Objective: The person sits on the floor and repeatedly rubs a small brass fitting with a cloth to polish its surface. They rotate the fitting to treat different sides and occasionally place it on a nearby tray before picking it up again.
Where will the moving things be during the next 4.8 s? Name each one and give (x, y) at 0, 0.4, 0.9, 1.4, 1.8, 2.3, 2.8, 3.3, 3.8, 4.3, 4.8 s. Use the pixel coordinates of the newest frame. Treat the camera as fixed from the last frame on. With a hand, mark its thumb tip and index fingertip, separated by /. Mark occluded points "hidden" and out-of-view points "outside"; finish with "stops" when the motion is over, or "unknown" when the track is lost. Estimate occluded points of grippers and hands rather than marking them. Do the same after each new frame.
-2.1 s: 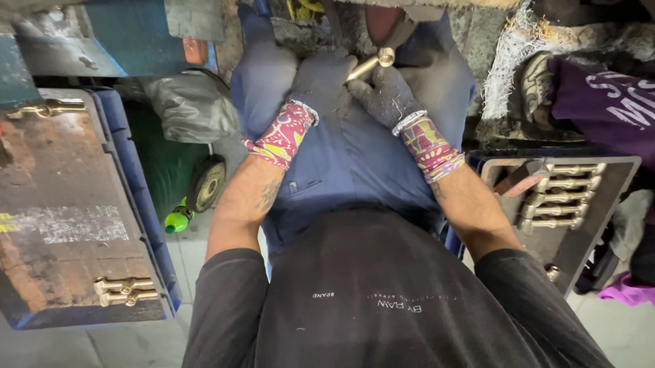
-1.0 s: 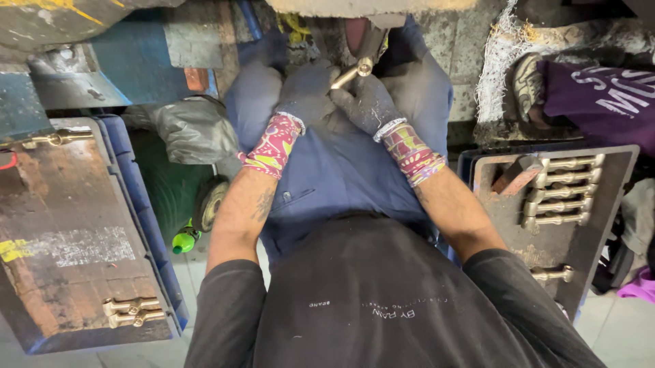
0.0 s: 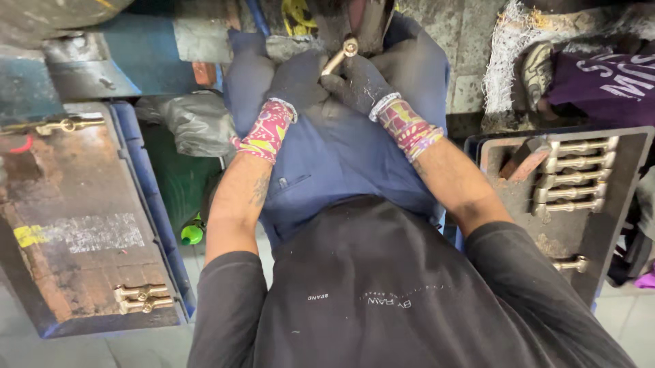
brass fitting: (336, 61) (376, 147) (367, 92) (343, 61) (334, 64) (377, 104) (378, 126) (367, 60) (366, 56) (380, 66) (357, 60)
small pink cloth: hidden hidden hidden hidden hidden (341, 130) (329, 117) (353, 90) (356, 87) (368, 88) (345, 90)
left hand: (325, 90)/(322, 71) (326, 163)/(337, 130) (350, 106)/(348, 89) (337, 92)/(332, 72) (331, 96)/(323, 80) (354, 153)/(346, 117) (327, 98)/(342, 89) (370, 67)/(366, 77) (370, 61)/(368, 75) (384, 76)/(375, 88) (358, 67)/(363, 74)
right hand: (322, 79)/(331, 74) (376, 152)/(386, 123) (360, 105)/(368, 77) (333, 77)/(336, 69) (329, 78)/(337, 77) (367, 125)/(350, 122) (363, 155)/(367, 127) (363, 81)/(376, 63) (364, 77)/(367, 61) (371, 87)/(387, 74) (352, 81)/(369, 68)

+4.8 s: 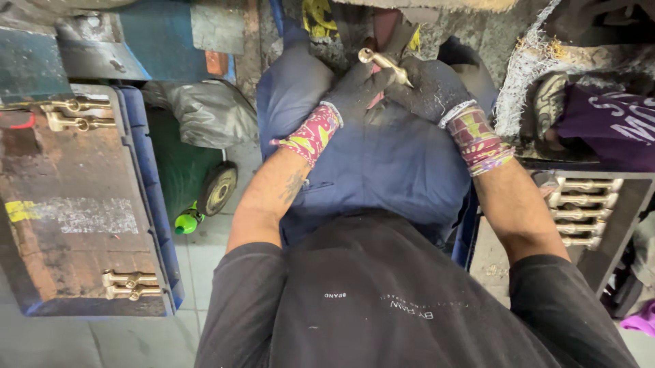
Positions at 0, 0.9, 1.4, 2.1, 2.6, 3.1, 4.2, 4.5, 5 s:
brass fitting: (392, 68) (404, 73) (390, 60) (459, 203) (433, 179) (382, 86) (390, 101) (415, 164) (367, 90)
small pink cloth: (376, 97) (389, 100) (375, 89) hidden hidden (374, 72) (375, 141) (376, 175) (354, 83)
left hand: (392, 76)/(395, 82) (409, 79)/(403, 87) (393, 62)/(388, 76) (455, 202)/(463, 174) (422, 192)/(418, 159) (391, 86)/(370, 82) (387, 104)/(382, 80) (405, 185)/(399, 137) (369, 83)/(358, 82)
right hand: (387, 89)/(403, 78) (399, 93)/(411, 82) (383, 84)/(395, 71) (451, 211)/(479, 171) (420, 176)/(420, 149) (370, 102)/(365, 95) (378, 106)/(380, 89) (398, 174)/(415, 148) (364, 95)/(367, 93)

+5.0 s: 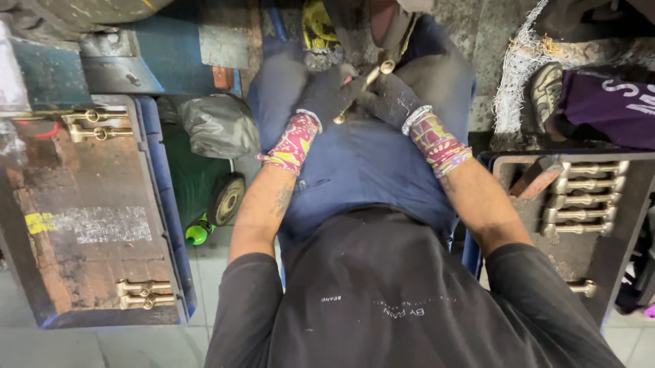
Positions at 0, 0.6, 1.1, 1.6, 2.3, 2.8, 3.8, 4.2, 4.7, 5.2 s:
brass fitting: (361, 88) (372, 74) (370, 71) (369, 68) (363, 67) (383, 125) (385, 117) (369, 82) (364, 90) (388, 122)
small pink cloth: (348, 81) (345, 74) (343, 72) (341, 67) (336, 67) (341, 81) (356, 121) (351, 100) (346, 106) (350, 122)
left hand: (362, 80)/(352, 80) (362, 74)/(354, 73) (361, 70)/(354, 64) (360, 67)/(352, 65) (350, 66)/(345, 66) (356, 151)/(353, 126) (381, 129)/(372, 99) (369, 77)/(362, 84) (362, 83)/(354, 91) (371, 132)/(362, 106)
right hand: (358, 93)/(361, 92) (357, 93)/(359, 93) (356, 92)/(356, 89) (352, 88)/(357, 84) (342, 87)/(343, 85) (377, 119)/(396, 109) (381, 139)/(385, 117) (362, 92)/(369, 85) (358, 98)/(368, 87) (382, 124)/(386, 100)

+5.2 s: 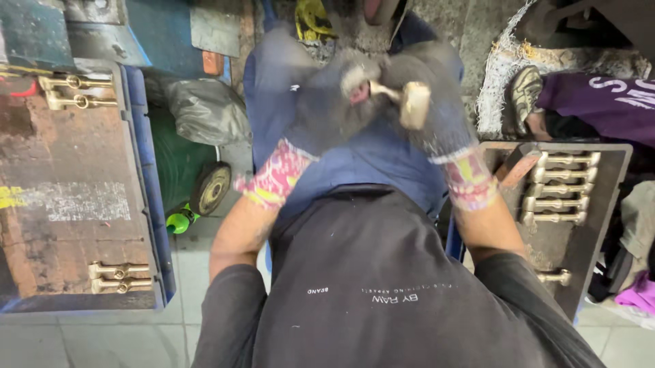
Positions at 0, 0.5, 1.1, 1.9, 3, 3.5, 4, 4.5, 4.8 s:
brass fitting: (394, 96) (404, 120) (367, 79) (410, 117) (424, 139) (387, 125) (369, 89) (377, 81) (370, 81)
small pink cloth: (358, 94) (372, 113) (348, 97) (367, 114) (370, 133) (362, 133) (355, 91) (366, 71) (359, 71)
left hand: (378, 105)/(370, 78) (389, 124)/(386, 87) (363, 73)/(356, 83) (372, 111)/(370, 104) (389, 154)/(385, 106) (400, 158)/(394, 94) (380, 71)/(378, 70) (388, 69)/(383, 65) (380, 69)/(374, 72)
right hand: (387, 99)/(392, 75) (405, 122)/(408, 94) (359, 91)/(360, 78) (404, 113)/(405, 90) (435, 149)/(419, 113) (381, 156)/(383, 113) (362, 101)/(359, 84) (368, 96)/(357, 78) (363, 94)/(357, 77)

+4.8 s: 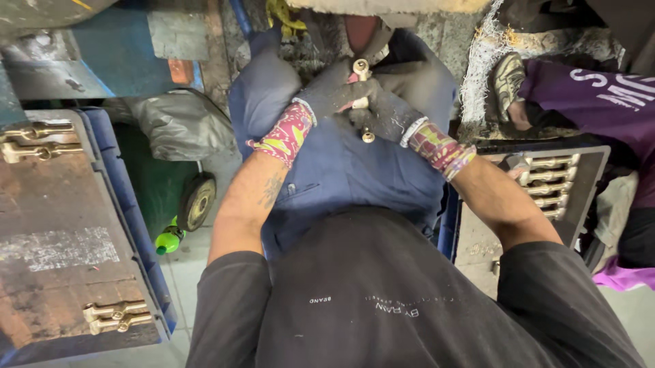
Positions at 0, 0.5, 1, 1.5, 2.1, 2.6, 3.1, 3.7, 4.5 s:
brass fitting: (362, 101) (386, 156) (431, 204) (445, 167) (416, 168) (260, 91) (273, 65) (272, 70) (281, 68)
small pink cloth: (350, 90) (364, 158) (391, 209) (390, 197) (412, 189) (264, 117) (273, 92) (271, 97) (281, 96)
reddish-brown polishing compound bar: (516, 168) (516, 168) (516, 168) (516, 168) (516, 168) (517, 160) (397, 93) (379, 82) (550, 107)
left hand: (372, 88)/(365, 89) (381, 166)/(379, 129) (414, 220)/(424, 182) (391, 198)/(395, 162) (422, 180)/(419, 162) (253, 88)/(263, 84) (250, 69)/(265, 68) (259, 71)/(266, 69) (270, 74)/(274, 71)
right hand: (356, 116)/(348, 98) (389, 141)/(384, 119) (424, 183)/(418, 154) (427, 177)/(434, 140) (451, 183)/(476, 145) (509, 164)/(528, 157) (392, 82)/(392, 82) (370, 75)/(376, 69) (539, 97)/(553, 80)

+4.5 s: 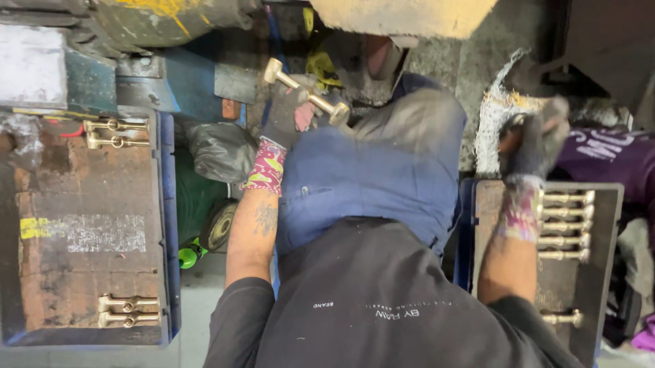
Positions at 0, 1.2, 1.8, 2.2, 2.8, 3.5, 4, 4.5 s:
brass fitting: (306, 93) (423, 129) (391, 107) (384, 91) (383, 98) (389, 98) (378, 91) (395, 101)
small pink cloth: (304, 116) (354, 120) (371, 112) (368, 116) (369, 124) (377, 124) (365, 118) (381, 126)
reddish-brown polishing compound bar: (532, 128) (517, 188) stops
left hand: (297, 97)/(300, 95) (373, 114)/(383, 122) (380, 119)/(382, 114) (380, 102)/(376, 109) (384, 106)/(378, 115) (389, 109)/(385, 116) (380, 98)/(376, 106) (396, 109)/(392, 114)
right hand: (521, 118)/(533, 107) (410, 141)/(405, 129) (396, 128)/(403, 107) (383, 104)/(393, 91) (381, 108)/(392, 99) (384, 107)/(397, 96) (380, 102)/(390, 91) (389, 111)/(403, 101)

